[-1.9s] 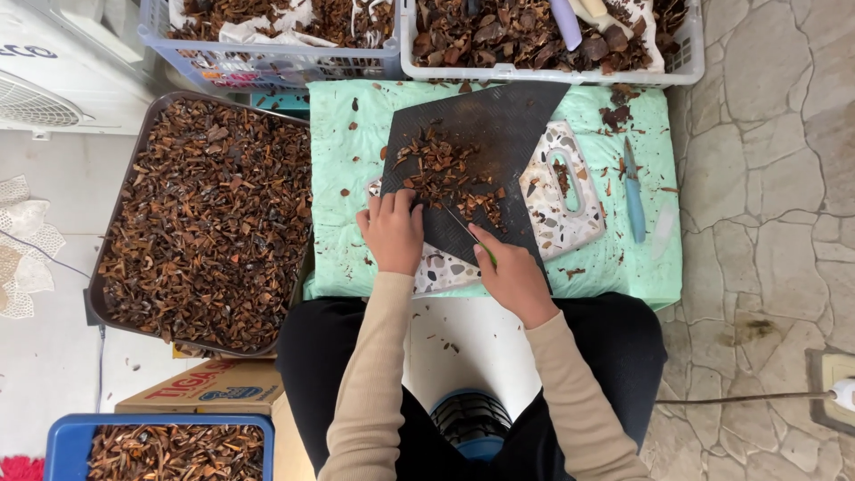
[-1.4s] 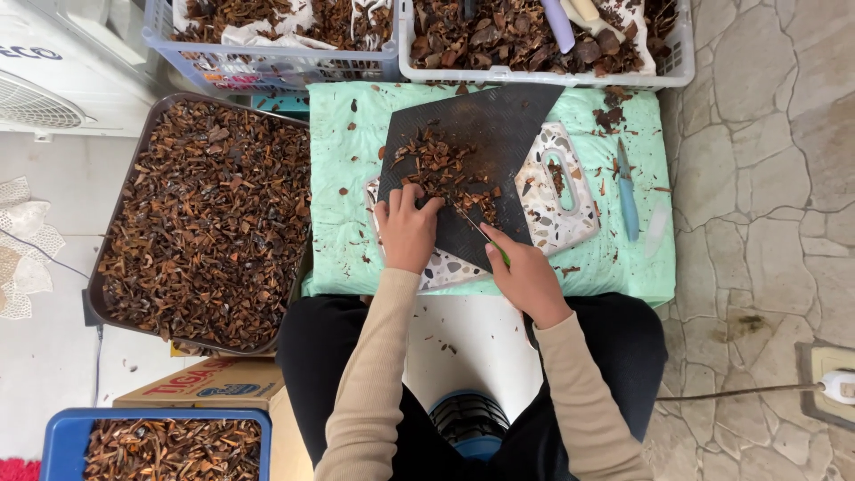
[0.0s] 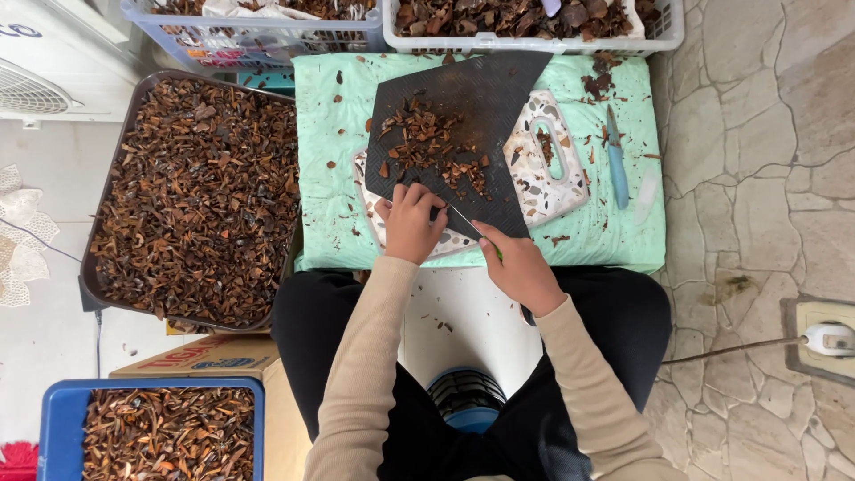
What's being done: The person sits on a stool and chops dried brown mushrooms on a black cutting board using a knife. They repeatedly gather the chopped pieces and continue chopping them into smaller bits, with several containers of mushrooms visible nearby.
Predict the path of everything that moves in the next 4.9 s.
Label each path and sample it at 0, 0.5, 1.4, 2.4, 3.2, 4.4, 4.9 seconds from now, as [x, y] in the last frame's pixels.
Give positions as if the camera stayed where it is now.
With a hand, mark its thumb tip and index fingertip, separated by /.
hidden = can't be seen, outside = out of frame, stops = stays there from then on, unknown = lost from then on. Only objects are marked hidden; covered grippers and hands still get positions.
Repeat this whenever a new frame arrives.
green-handled knife: [480, 232] [472, 228] [473, 220] [471, 226] [462, 226] [477, 199] [484, 191]
left hand: [441, 211]/[437, 209] [442, 211]/[439, 212] [441, 210]/[440, 214] [441, 212]/[441, 210] [438, 210]/[435, 212] [435, 192]/[431, 174] [429, 192]/[420, 198]
right hand: [482, 242]/[475, 227] [485, 240]/[472, 225] [484, 233]/[469, 219] [480, 243]/[470, 225] [475, 248]/[466, 223] [489, 219]/[477, 202] [496, 212]/[483, 192]

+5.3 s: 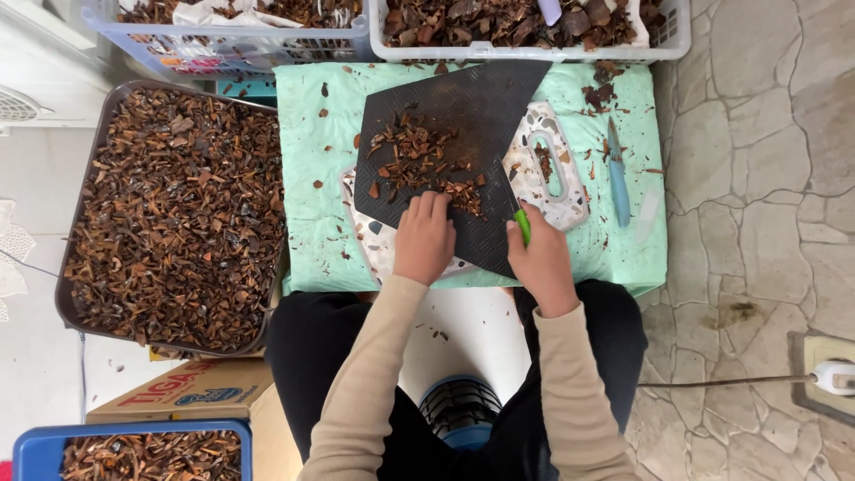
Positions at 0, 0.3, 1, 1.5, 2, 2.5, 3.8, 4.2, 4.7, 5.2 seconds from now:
green-handled knife: [517, 208] [499, 199] [519, 192] [571, 265] [573, 365] [597, 350] [590, 350] [586, 337] [566, 333] [568, 337]
small dried mushroom piece: hidden hidden hidden hidden hidden [443, 265] [443, 265] [455, 228] hidden hidden
left hand: [445, 226]/[448, 203] [431, 217]/[435, 189] [483, 206]/[482, 189] [470, 202]/[472, 207] [482, 193]/[463, 213] outside [359, 335]/[343, 362] [455, 238]/[453, 216] [470, 250]/[466, 230] [452, 236]/[462, 238]
right hand: [513, 224]/[520, 204] [495, 211]/[500, 194] [519, 206]/[524, 185] [569, 292]/[574, 267] [570, 379]/[565, 361] [594, 356]/[598, 352] [591, 357]/[584, 347] [588, 346]/[576, 330] [569, 345]/[558, 328] [571, 352]/[563, 333]

